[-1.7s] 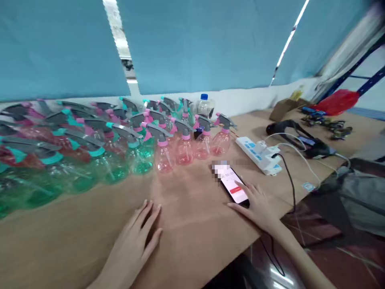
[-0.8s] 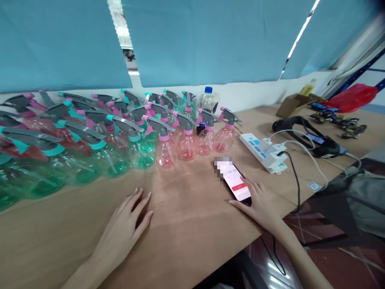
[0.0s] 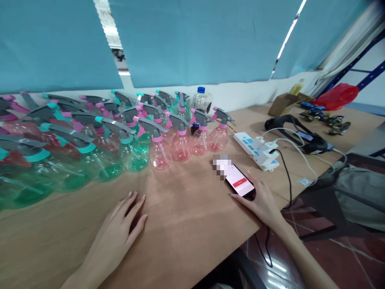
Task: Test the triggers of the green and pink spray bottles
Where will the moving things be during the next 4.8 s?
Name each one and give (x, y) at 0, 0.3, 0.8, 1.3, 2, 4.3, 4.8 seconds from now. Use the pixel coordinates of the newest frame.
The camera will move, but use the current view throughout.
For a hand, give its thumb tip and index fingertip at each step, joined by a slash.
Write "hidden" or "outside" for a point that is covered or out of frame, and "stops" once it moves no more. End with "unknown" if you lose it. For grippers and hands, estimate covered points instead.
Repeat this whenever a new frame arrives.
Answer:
white power strip: (256, 151) (256, 151) (257, 150) (256, 150) (247, 148) stops
green spray bottle: hidden hidden hidden hidden hidden outside (80, 245)
right hand: (235, 194)/(246, 171) (236, 193)/(246, 171) (264, 170)/(282, 166) (260, 172)/(273, 167) (236, 191)/(236, 179) outside (83, 283)/(92, 211)

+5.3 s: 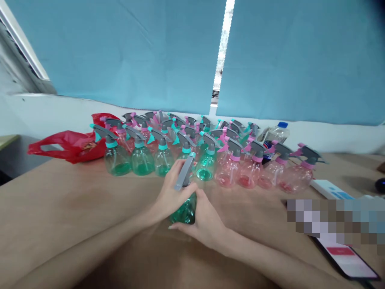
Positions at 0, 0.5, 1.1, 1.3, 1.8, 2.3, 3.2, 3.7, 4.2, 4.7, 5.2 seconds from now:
left hand: (194, 182)/(196, 166) (191, 183)/(199, 170) (194, 182)/(200, 172) (194, 183)/(200, 173) (192, 184)/(199, 177) (192, 184)/(195, 182) (194, 184)/(202, 170) (196, 183)/(201, 170) (190, 190)/(201, 175) (194, 188)/(199, 180) (193, 188)/(201, 177)
right hand: (173, 229)/(188, 187) (194, 221)/(190, 194) (201, 200)/(198, 190) stops

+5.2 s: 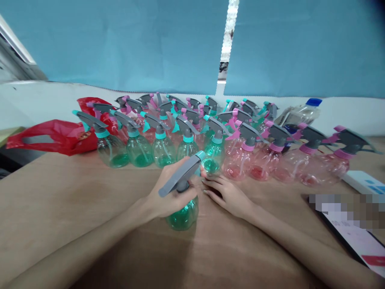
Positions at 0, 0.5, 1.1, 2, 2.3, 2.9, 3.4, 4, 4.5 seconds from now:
left hand: (193, 187)/(204, 174) (192, 188)/(205, 166) (194, 187)/(208, 166) (193, 185)/(202, 179) (195, 184)/(201, 180) (192, 186)/(200, 163) (193, 187)/(201, 165) (191, 185)/(198, 168) (192, 184)/(196, 171)

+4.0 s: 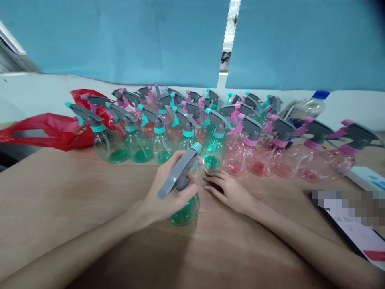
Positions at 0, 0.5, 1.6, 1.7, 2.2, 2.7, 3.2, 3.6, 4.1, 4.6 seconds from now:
green spray bottle: (183, 197) (184, 197) (184, 196) (184, 196) (184, 197) (184, 197) (183, 198) (184, 198) (182, 203) (177, 205)
left hand: (191, 181)/(199, 164) (193, 180)/(197, 166) (195, 183)/(203, 158) (195, 183)/(203, 157) (192, 183)/(203, 162) (194, 182)/(200, 169) (194, 181)/(199, 172) (196, 182)/(207, 161) (208, 190)/(202, 154) (181, 217)/(181, 180)

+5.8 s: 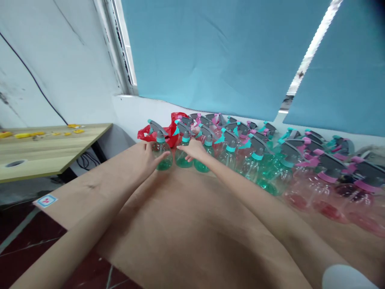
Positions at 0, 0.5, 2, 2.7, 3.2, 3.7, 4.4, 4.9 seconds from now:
green spray bottle: (184, 151) (183, 155) (257, 207) (263, 198) (265, 199) (265, 198) stops
right hand: (176, 146)/(184, 147) (175, 150)/(186, 147) (253, 231)/(256, 191) (279, 230)/(270, 196) (279, 231)/(268, 198) (281, 232)/(270, 198) (281, 229)/(269, 198) (281, 228)/(269, 198)

